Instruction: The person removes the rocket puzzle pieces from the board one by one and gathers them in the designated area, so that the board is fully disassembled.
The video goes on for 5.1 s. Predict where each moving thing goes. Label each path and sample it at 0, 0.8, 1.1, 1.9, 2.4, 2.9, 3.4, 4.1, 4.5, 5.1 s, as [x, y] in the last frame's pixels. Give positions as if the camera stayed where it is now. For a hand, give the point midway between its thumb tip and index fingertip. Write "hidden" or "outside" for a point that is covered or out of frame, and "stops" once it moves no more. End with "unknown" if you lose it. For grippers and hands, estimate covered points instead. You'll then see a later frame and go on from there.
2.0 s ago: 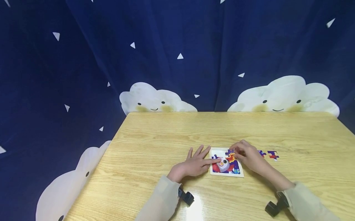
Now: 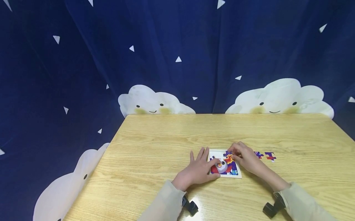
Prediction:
purple puzzle piece with orange flame: [228, 155] [228, 154] [228, 154] [227, 154] [228, 154] [229, 152] [230, 152] [236, 151] [241, 151] [249, 151]
right hand: [232, 154] [232, 154] [232, 154] [231, 153] [231, 152] [233, 151] [233, 150] [238, 149] [243, 149] [252, 148]

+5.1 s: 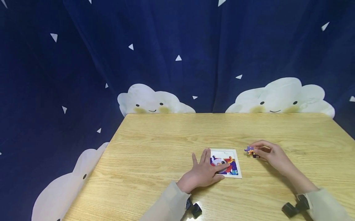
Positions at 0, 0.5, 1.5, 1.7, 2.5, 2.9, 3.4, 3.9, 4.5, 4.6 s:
purple puzzle piece with orange flame: [250, 150] [259, 151] [274, 151] [279, 152] [287, 154] [288, 154] [287, 155] stops
right hand: [253, 148] [261, 148] [276, 149] [279, 149] [287, 151] stops

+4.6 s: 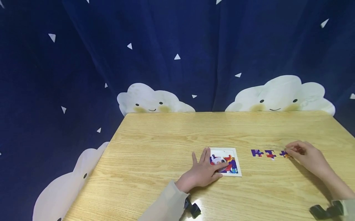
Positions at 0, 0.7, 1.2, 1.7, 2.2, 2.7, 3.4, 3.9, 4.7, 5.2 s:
right hand: [286, 149] [256, 151] [241, 150] [223, 150] [218, 153] [214, 156] [214, 156] [215, 155] stops

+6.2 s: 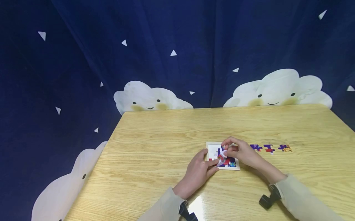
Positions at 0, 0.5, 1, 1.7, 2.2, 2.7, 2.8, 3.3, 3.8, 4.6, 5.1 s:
blue, white and red puzzle piece: [222, 153] [232, 154] [241, 158] [252, 160] [259, 161] stops
right hand: [224, 149] [233, 152] [242, 154] [254, 155] [260, 156] [261, 157] [261, 157] [261, 157] [257, 158] [230, 153] [224, 153]

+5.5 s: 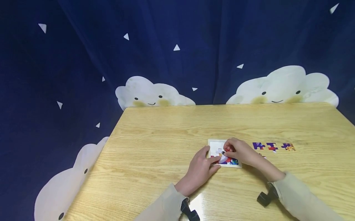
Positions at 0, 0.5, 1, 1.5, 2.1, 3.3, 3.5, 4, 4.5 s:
right hand: [226, 151] [226, 151] [226, 151] [227, 151] [228, 151] [230, 149] [230, 149] [231, 149] [233, 150]

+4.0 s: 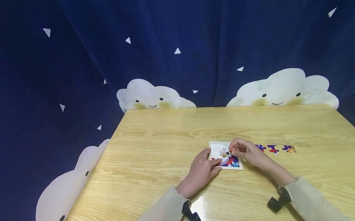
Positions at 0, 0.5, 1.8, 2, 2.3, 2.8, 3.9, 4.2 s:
white puzzle piece with rocket porthole: [226, 153] [229, 155] [250, 157] [254, 157] [260, 158] [271, 160] [281, 162] [280, 163]
right hand: [231, 151] [234, 152] [256, 155] [260, 155] [266, 155] [277, 156] [287, 158] [286, 159]

